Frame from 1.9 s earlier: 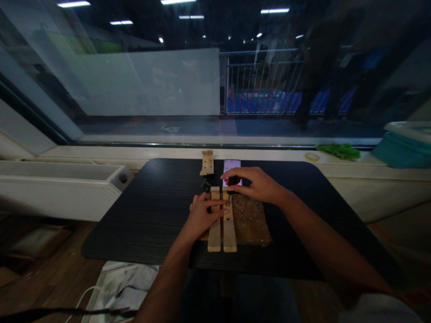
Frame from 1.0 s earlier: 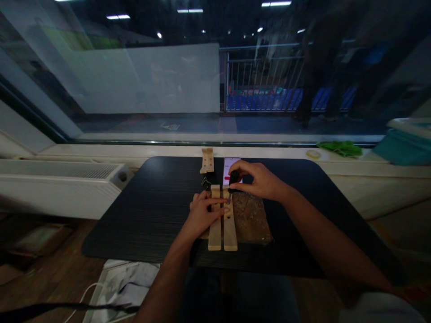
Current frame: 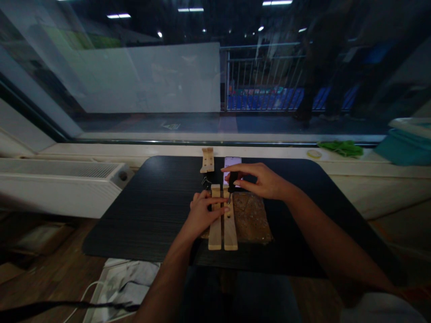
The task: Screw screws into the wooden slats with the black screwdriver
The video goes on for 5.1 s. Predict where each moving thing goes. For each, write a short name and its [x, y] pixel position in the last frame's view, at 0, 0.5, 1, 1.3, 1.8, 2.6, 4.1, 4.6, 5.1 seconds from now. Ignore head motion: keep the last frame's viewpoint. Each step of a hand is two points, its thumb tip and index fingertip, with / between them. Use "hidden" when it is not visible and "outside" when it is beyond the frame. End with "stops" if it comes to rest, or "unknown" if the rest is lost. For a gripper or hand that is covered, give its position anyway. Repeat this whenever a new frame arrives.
right hand: [234, 182]/[218, 172] [229, 185]/[228, 175] [228, 186]/[224, 174] [233, 183]/[217, 174] [230, 187]/[224, 177] [228, 186]/[227, 176] [229, 184]/[228, 175] [238, 181]/[221, 173] [232, 186]/[230, 179]

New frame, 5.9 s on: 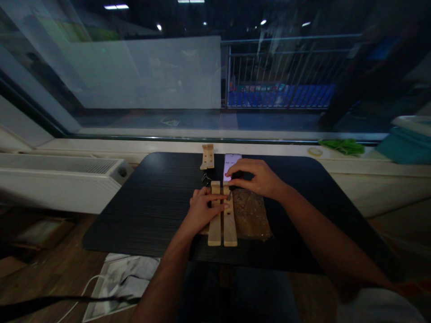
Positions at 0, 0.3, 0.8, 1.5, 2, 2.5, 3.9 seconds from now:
right hand: [227, 183]/[224, 177] [237, 179]/[219, 167] [230, 182]/[228, 175] [228, 183]/[229, 175] [237, 179]/[220, 170] [229, 184]/[226, 175] [230, 182]/[232, 173]

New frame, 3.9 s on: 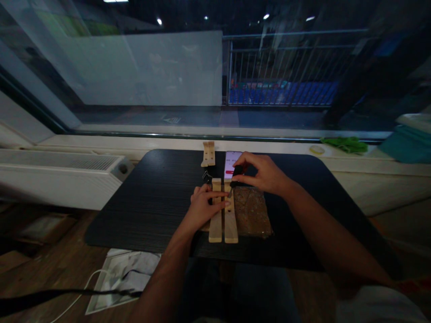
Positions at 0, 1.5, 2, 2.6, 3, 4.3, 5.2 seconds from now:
right hand: [231, 179]/[233, 170] [229, 179]/[231, 170] [239, 177]/[223, 170] [231, 181]/[230, 171] [230, 180]/[223, 174] [239, 176]/[222, 172] [230, 177]/[227, 172]

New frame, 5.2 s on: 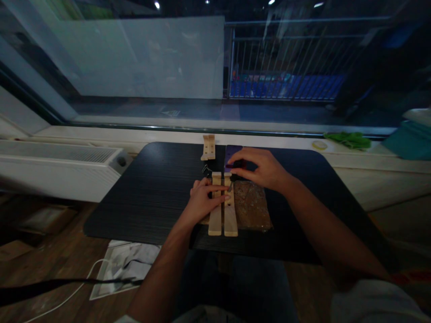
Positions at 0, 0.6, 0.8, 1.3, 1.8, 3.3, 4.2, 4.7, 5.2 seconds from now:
right hand: [230, 171]/[227, 165] [238, 171]/[220, 162] [234, 174]/[225, 165] [230, 172]/[225, 167] [236, 172]/[221, 167] [236, 173]/[220, 163] [230, 176]/[223, 167] [233, 174]/[223, 163] [230, 178]/[239, 169]

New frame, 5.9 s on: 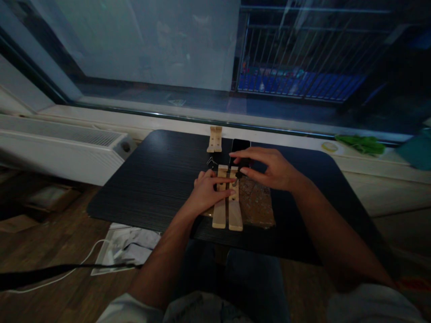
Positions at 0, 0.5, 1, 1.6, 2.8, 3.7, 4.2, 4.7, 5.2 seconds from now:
right hand: [241, 169]/[228, 159] [237, 169]/[235, 163] [235, 172]/[234, 165] [240, 164]/[254, 169] [238, 167]/[248, 171] stops

